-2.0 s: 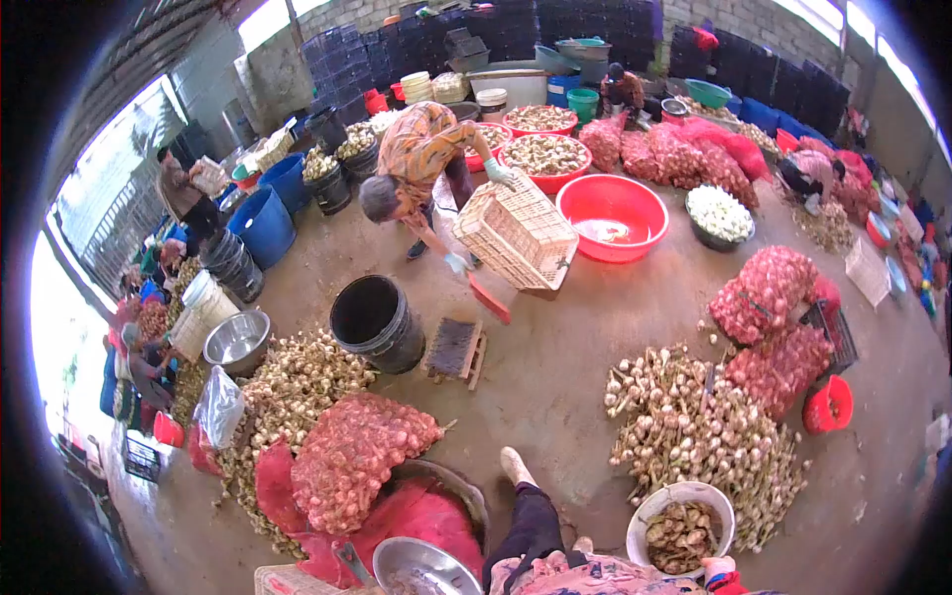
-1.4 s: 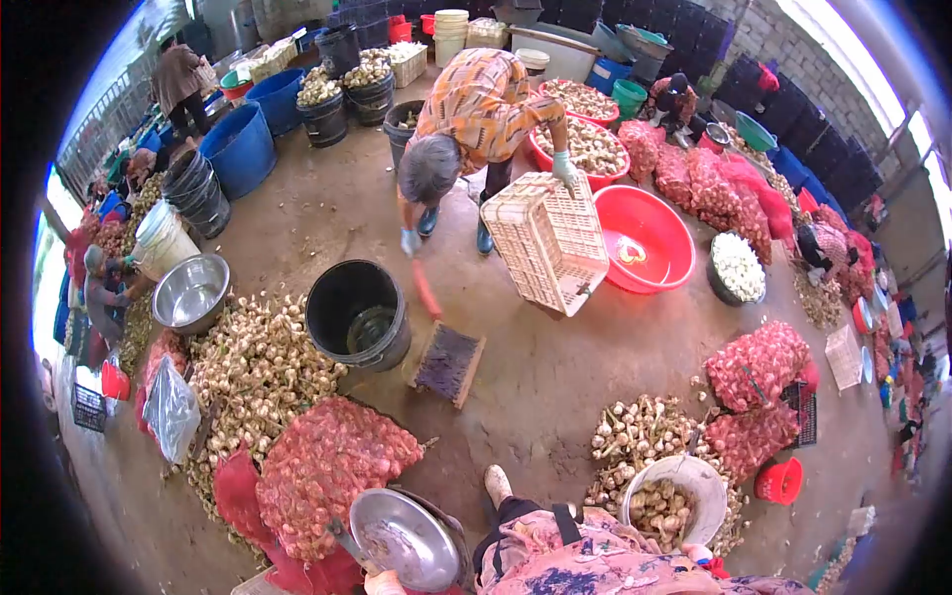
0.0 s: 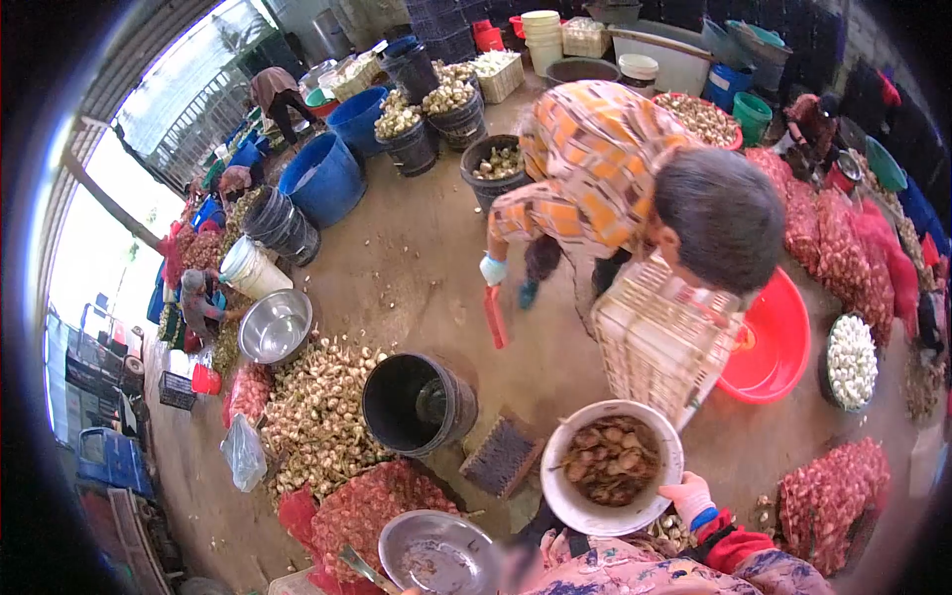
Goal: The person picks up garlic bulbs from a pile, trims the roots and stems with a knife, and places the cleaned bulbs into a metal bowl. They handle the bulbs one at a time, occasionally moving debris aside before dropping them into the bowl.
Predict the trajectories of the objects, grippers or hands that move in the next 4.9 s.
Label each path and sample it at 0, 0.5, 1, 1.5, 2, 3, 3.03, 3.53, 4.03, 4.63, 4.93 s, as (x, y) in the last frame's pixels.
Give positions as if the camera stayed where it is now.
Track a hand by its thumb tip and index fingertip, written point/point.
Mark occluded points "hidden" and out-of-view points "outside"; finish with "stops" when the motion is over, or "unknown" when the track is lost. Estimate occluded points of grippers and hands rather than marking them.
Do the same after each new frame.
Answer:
white plastic bucket with garlic scraps: (611, 467) (483, 380) (472, 233) (419, 198) (338, 226) (356, 248) (357, 248) (337, 253) stops
small metal bowl: (442, 555) (366, 512) (315, 390) (317, 341) (319, 360) (342, 308) (342, 308) (326, 308) (351, 323) stops
wide-bladed knife: (366, 570) (320, 545) (272, 434) (268, 367) (279, 382) (311, 324) (311, 324) (310, 333) (335, 341) (318, 346) (316, 352)
wooden stool with plastic-covered seat: (244, 452) (244, 452) (244, 452) (244, 452) (244, 452) (244, 452) (244, 452) (244, 452) (244, 452) (244, 452) (245, 425)
left hand: (412, 583)/(402, 581) (343, 538)/(346, 537) (301, 414)/(292, 425) (295, 341)/(291, 357) (295, 354)/(293, 371) (315, 300)/(318, 310) (316, 299)/(319, 309) (309, 319)/(312, 325) (330, 316)/(335, 319) (312, 321)/(316, 324) unknown
right hand: (660, 488)/(662, 481) (520, 376)/(528, 372) (483, 227)/(486, 226) (420, 182)/(424, 184) (336, 209)/(340, 210) (349, 231)/(355, 228) (349, 229)/(355, 223) (314, 298)/(318, 302) (339, 311)/(342, 310) (242, 391)/(241, 392) unknown

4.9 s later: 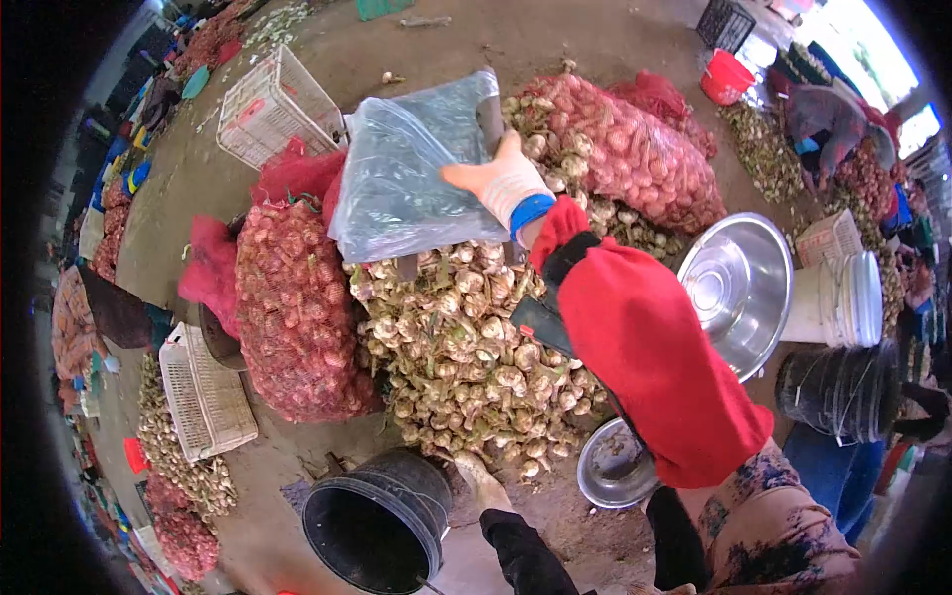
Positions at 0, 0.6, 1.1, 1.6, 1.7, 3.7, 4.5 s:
white plastic bucket with garlic scraps: (732, 484) (732, 484) (732, 484) (732, 484) (732, 484) (734, 486) (777, 458)
wide-bladed knife: (474, 579) (432, 584) (503, 501) (541, 439) (539, 434) hidden outside
wooden stool with plastic-covered seat: (478, 224) (615, 402) (670, 494) (621, 556) (615, 561) hidden hidden

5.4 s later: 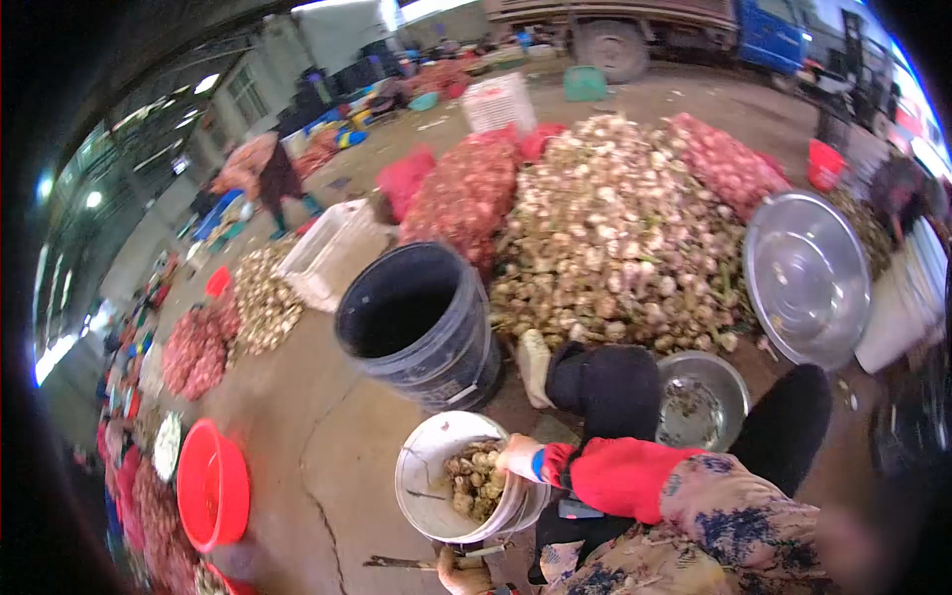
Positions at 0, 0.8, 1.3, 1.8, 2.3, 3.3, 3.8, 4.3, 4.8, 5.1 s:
wide-bladed knife: (409, 562) hidden hidden hidden (775, 285) (791, 341) (749, 365) (786, 346) (755, 335) (776, 329)
large steel basin: (806, 280) (806, 280) (809, 284) (785, 290) (816, 370) (842, 443) stops

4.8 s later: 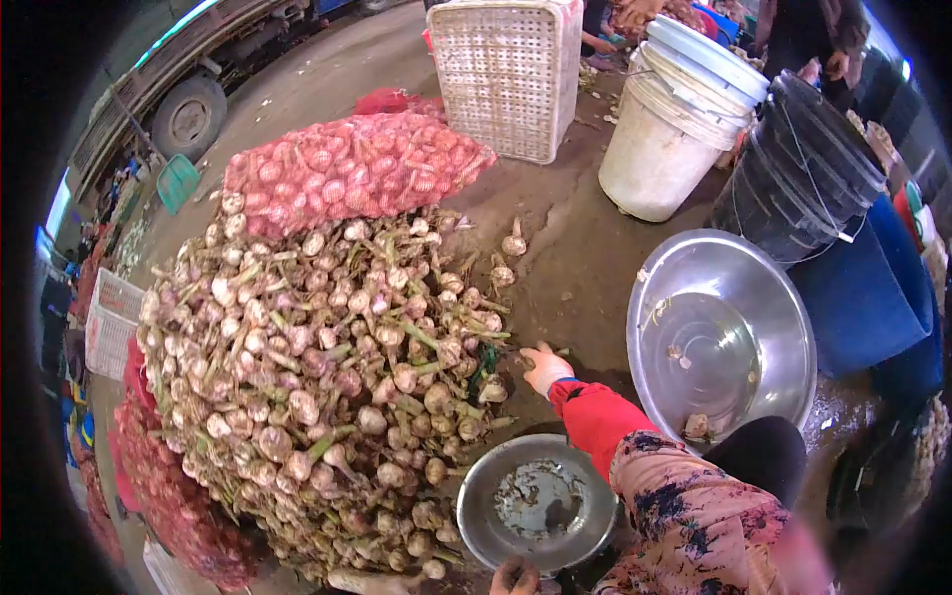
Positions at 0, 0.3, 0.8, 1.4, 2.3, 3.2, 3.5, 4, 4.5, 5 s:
wide-bladed knife: (518, 354) (543, 348) (551, 577) outside outside outside (584, 480) (668, 441) (579, 488) outside
garlic bulb: (531, 369) (526, 376) outside outside outside outside (514, 590) (558, 535) stops
garlic bulb: hidden hidden hidden hidden hidden hidden hidden hidden (421, 546) outside
left hand: (528, 571)/(521, 556) (522, 569)/(509, 555) outside/(551, 591) outside outside outside (538, 593)/(524, 575) (535, 525)/(510, 508) (442, 547)/(425, 531) outside
right hand: (526, 373)/(524, 351) (522, 387)/(523, 369) outside outside outside outside (569, 531)/(565, 515) (619, 509)/(617, 490) (572, 540)/(563, 516) outside

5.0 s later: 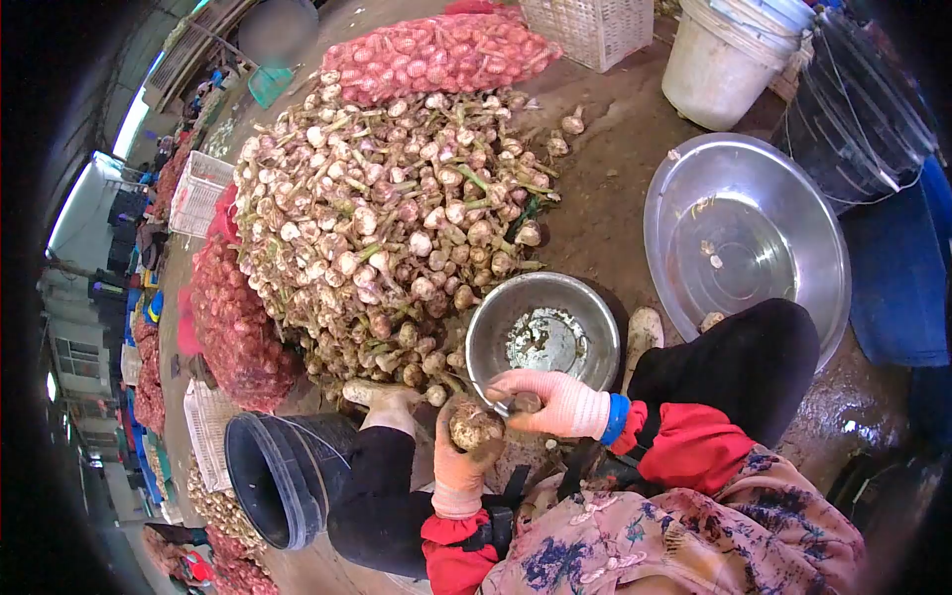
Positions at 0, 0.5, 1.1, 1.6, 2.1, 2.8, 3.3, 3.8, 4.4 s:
wide-bladed knife: (513, 402) (462, 488) (436, 431) (442, 458) (498, 343) (585, 259) (552, 287) (512, 341) (470, 465)
garlic bulb: (473, 428) (448, 459) (411, 482) (376, 458) (437, 399) (524, 375) stops
garlic bulb: hidden hidden hidden hidden hidden hidden (420, 329) (472, 404) (450, 445)
left hand: (499, 440)/(460, 398) (475, 470)/(436, 444) (436, 482)/(392, 468) (367, 483)/(375, 443) (448, 405)/(442, 390) (451, 344)/(445, 329) (434, 327)/(431, 320) (506, 414)/(472, 380) (492, 443)/(451, 419)
right hand: (510, 429)/(491, 397) (505, 455)/(490, 447) (474, 406)/(468, 404) (472, 437)/(456, 424) (495, 366)/(492, 351) (543, 321)/(549, 306) (524, 351)/(526, 333) (503, 399)/(493, 370) (515, 434)/(501, 426)

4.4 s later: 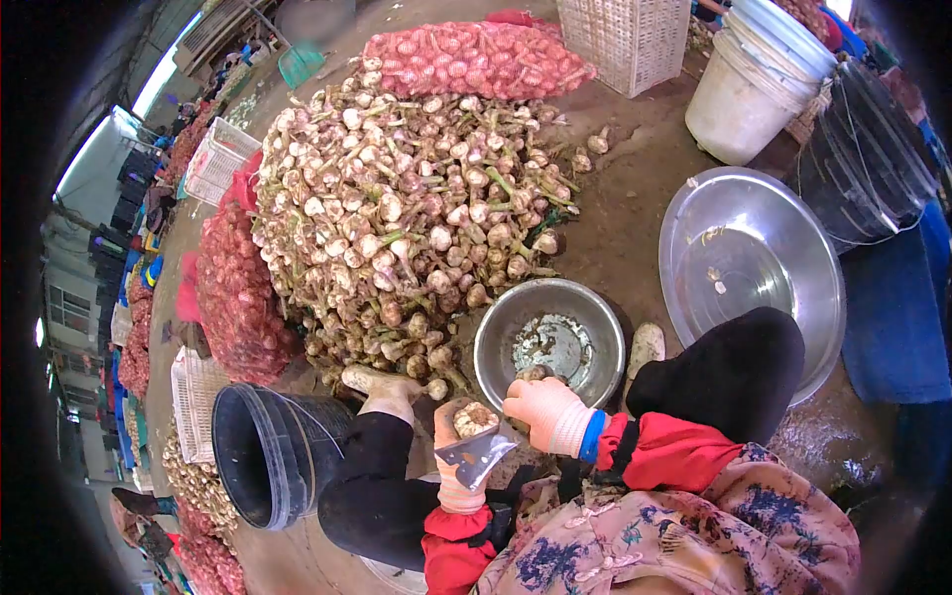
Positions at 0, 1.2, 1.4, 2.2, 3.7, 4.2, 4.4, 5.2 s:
wide-bladed knife: (480, 452) (561, 340) (596, 301) (556, 301) (525, 290) (490, 379) (553, 338) (569, 305)
garlic bulb: (474, 422) (474, 373) (534, 370) (505, 376) hidden hidden hidden hidden
garlic bulb: hidden hidden hidden (428, 344) (468, 432) (430, 402) (474, 369) (525, 366)
garlic bulb: (437, 388) (437, 388) (437, 388) (437, 388) (437, 388) (437, 388) (437, 388) (444, 357)
left hand: (507, 430)/(468, 403) (491, 386)/(490, 370) (553, 381)/(528, 363) (442, 333)/(422, 348) (503, 442)/(448, 407) (479, 397)/(449, 374) (492, 370)/(488, 354) (439, 389)/(433, 388)
right hand: (528, 425)/(514, 415) (542, 359)/(545, 343) (564, 343)/(569, 326) (537, 355)/(537, 342) (546, 314)/(546, 303) (505, 386)/(501, 372) (541, 356)/(543, 341) (543, 344)/(547, 334)

